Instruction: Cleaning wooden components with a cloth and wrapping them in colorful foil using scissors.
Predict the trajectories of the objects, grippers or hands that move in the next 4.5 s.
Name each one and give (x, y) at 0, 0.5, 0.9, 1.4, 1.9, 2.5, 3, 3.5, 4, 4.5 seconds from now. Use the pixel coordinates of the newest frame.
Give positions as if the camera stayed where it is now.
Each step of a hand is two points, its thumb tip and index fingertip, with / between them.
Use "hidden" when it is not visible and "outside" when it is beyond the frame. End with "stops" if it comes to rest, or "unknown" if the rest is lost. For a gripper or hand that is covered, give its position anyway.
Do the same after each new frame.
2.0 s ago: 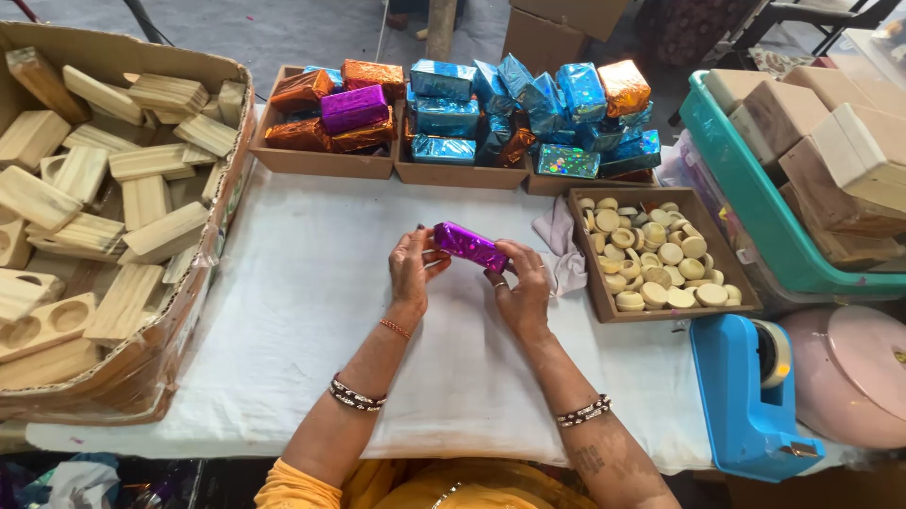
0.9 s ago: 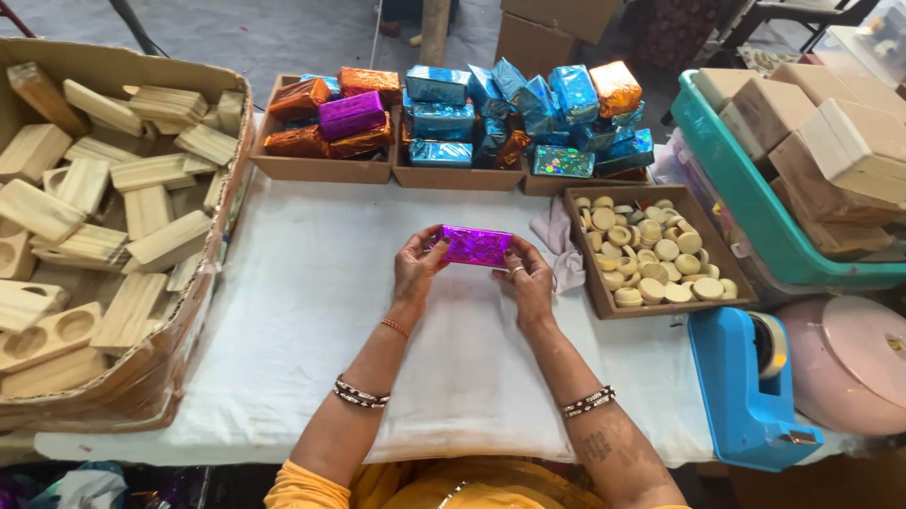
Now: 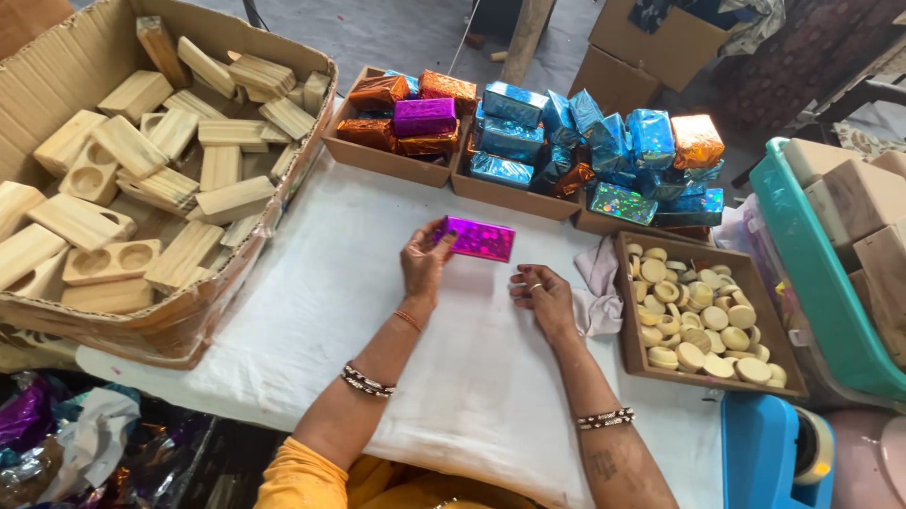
purple foil-wrapped block: (478, 239) (441, 126) (443, 45) (459, 57) (378, 115) stops
left hand: (453, 233)/(446, 220) (401, 133)/(393, 124) (407, 51)/(400, 48) (422, 66)/(413, 69) (452, 159)/(429, 113) (396, 381)/(391, 335) outside/(420, 484) (306, 442)/(303, 422) (266, 390)/(266, 373) (168, 205)/(159, 179)
right hand: (528, 271)/(518, 269) (523, 269)/(516, 265) (518, 266)/(512, 267) (520, 261)/(515, 261) (520, 264)/(514, 264) (506, 289)/(505, 283) (498, 307)/(514, 290) (498, 318)/(507, 310) stops

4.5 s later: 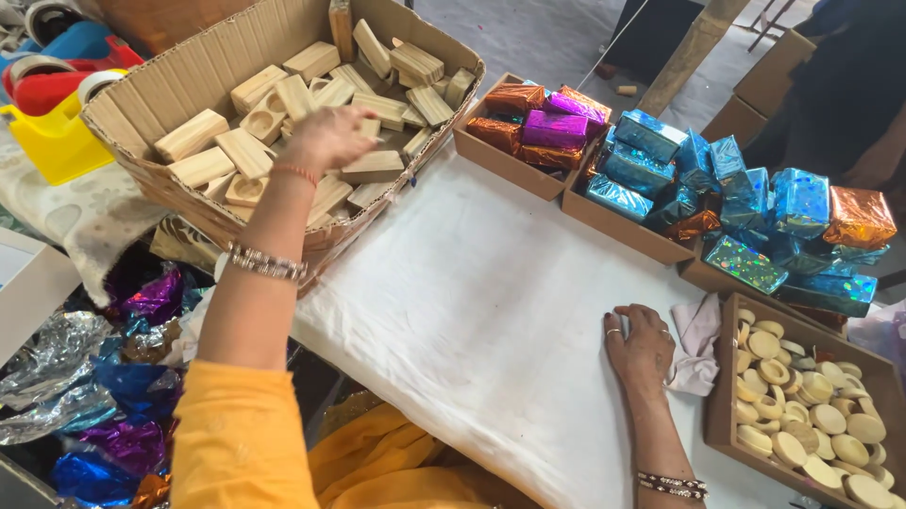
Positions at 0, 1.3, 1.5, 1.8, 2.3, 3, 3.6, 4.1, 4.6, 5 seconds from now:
two-piece wooden block: (372, 167) (383, 125) (425, 77) (570, 214) (613, 285) (613, 284) (616, 279) (631, 258) (631, 258) (639, 275)
pale pink cloth: (695, 345) (695, 345) (695, 345) (695, 345) (695, 345) (695, 345) (687, 329) (622, 293) (592, 304) (634, 314)
left hand: (380, 142)/(375, 121) (386, 135)/(382, 99) (431, 98)/(422, 56) (555, 185)/(544, 172) (583, 257)/(572, 273) (580, 255)/(584, 278) (588, 286)/(567, 274) (600, 330)/(623, 281) (588, 307)/(606, 290) (587, 306)/(596, 271)
right hand: (611, 319)/(619, 312) (615, 319)/(620, 313) (614, 315)/(621, 309) (625, 311)/(634, 302) (626, 319)/(642, 289) (624, 323)/(623, 281) (670, 335)/(688, 333) (615, 315)/(616, 304) (618, 312)/(626, 285) (682, 304)/(745, 298)

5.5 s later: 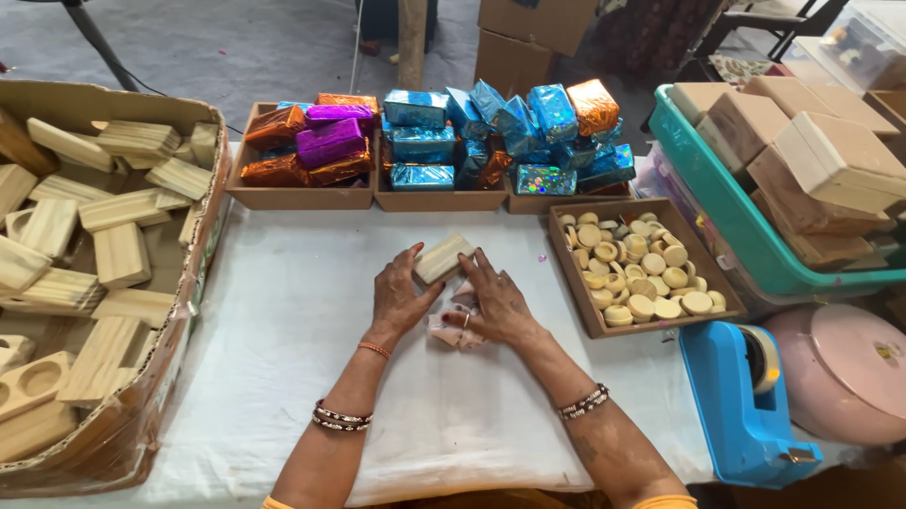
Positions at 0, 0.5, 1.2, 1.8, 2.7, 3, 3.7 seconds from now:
two-piece wooden block: (443, 259) (438, 261) (486, 289) (447, 283) (478, 275) (485, 277) (485, 278)
blue-handled scissors: hidden (671, 394) (671, 394) (671, 394) (669, 388) (649, 409) (638, 413)
left hand: (441, 286)/(421, 244) (437, 286)/(416, 246) (477, 320)/(464, 251) (458, 290)/(449, 280) (458, 294)/(449, 266) stops
right hand: (446, 319)/(465, 255) (460, 297)/(456, 283) (494, 262)/(499, 265) (459, 279)/(461, 269) (661, 431)/(676, 408) (672, 443)/(659, 418) (639, 471)/(639, 442)

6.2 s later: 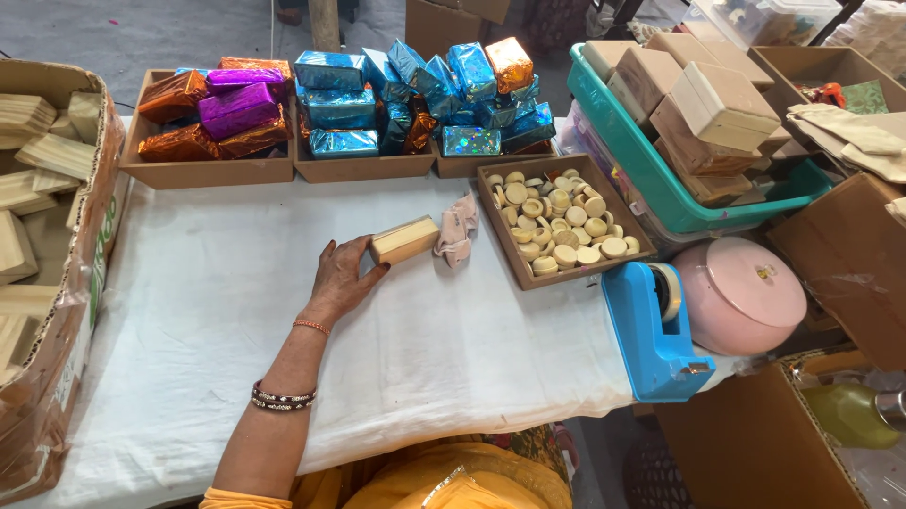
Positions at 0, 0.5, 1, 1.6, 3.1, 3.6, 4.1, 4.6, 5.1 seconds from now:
two-piece wooden block: (405, 240) (404, 240) (403, 240) (401, 238) hidden (384, 250) (401, 242) (398, 241) (385, 257)
pale pink cloth: (456, 230) (456, 230) (456, 230) (456, 230) (375, 255) (391, 235) (432, 208) (425, 223) (396, 244)
left hand: (385, 267)/(375, 243) (385, 268)/(375, 243) (384, 267)/(373, 242) (383, 261)/(371, 235) (390, 270)/(383, 254) (397, 266)/(382, 241) (386, 262)/(376, 223) (390, 266)/(381, 238) (403, 278)/(383, 224)

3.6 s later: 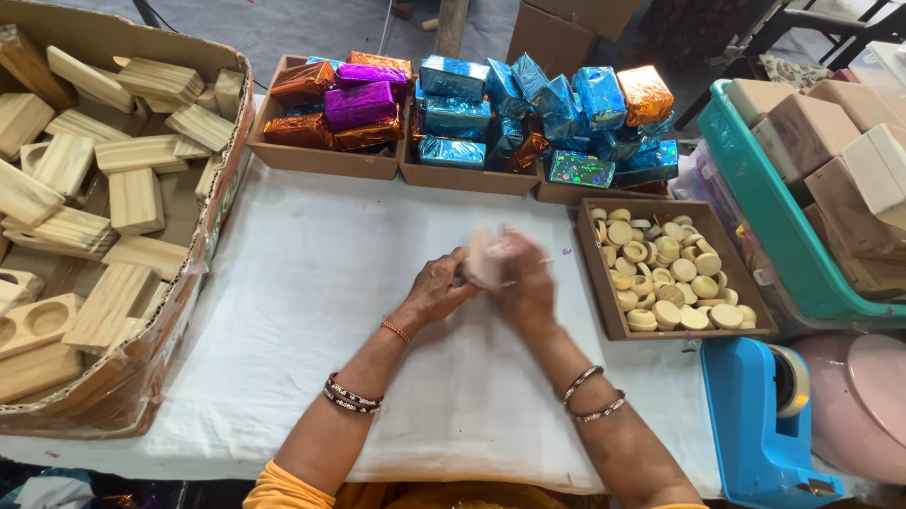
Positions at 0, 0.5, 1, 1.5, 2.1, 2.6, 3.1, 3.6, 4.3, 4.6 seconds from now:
two-piece wooden block: (474, 269) (493, 265) (491, 263) (474, 277) hidden hidden (497, 274) (494, 266) stops
pale pink cloth: (488, 259) (532, 236) (520, 248) (487, 265) (475, 269) (474, 266) (538, 245) (524, 248) (529, 244) (464, 275)
left hand: (485, 288)/(473, 259) (475, 282)/(472, 241) (478, 287)/(474, 257) (488, 302)/(479, 244) (478, 284)/(469, 221) (484, 297)/(473, 226) (488, 299)/(485, 265) (486, 277)/(477, 258) (489, 281)/(479, 252) (470, 260)/(468, 259)
right hand: (497, 260)/(514, 235) (534, 243)/(541, 232) (525, 246)/(528, 241) (500, 261)/(498, 251) (474, 276)/(477, 247) (493, 263)/(499, 239) (540, 248)/(540, 240) (529, 248)/(524, 237) (537, 241)/(538, 236) (476, 275)/(476, 247)

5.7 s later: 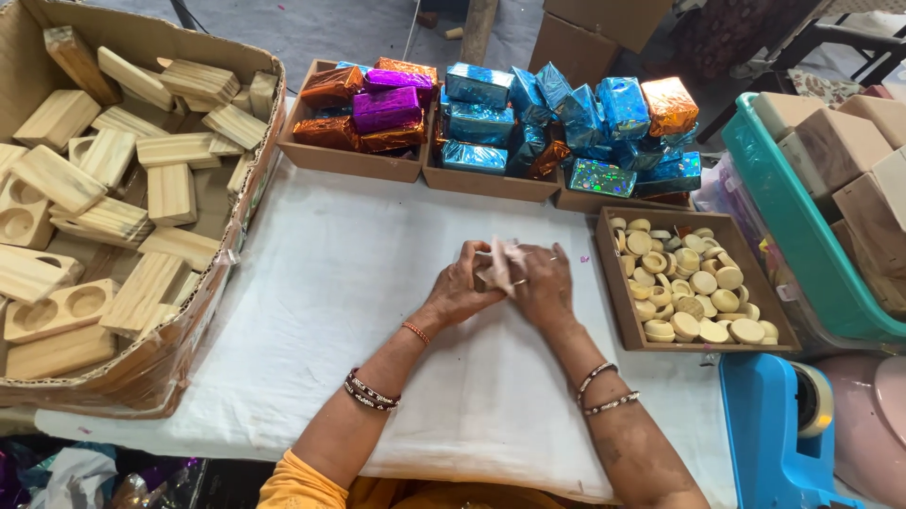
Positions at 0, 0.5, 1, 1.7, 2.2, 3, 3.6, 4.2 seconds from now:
two-piece wooden block: (488, 269) (494, 281) (509, 279) (510, 275) (509, 276) (515, 267) (499, 275) (508, 273)
pale pink cloth: (504, 264) (508, 263) (546, 240) (536, 248) (538, 258) (554, 253) (517, 258) (546, 253)
left hand: (506, 294)/(489, 253) (505, 304)/(497, 268) (504, 286)/(495, 262) (503, 303)/(494, 256) (501, 304)/(496, 261) (500, 290)/(492, 264) (503, 296)/(497, 266) (495, 275)/(490, 254)
right hand: (514, 271)/(515, 251) (511, 268)/(520, 245) (554, 247)/(556, 245) (539, 258)/(545, 241) (539, 255)/(547, 247) (558, 254)/(557, 238) (522, 256)/(520, 242) (551, 252)/(551, 237)

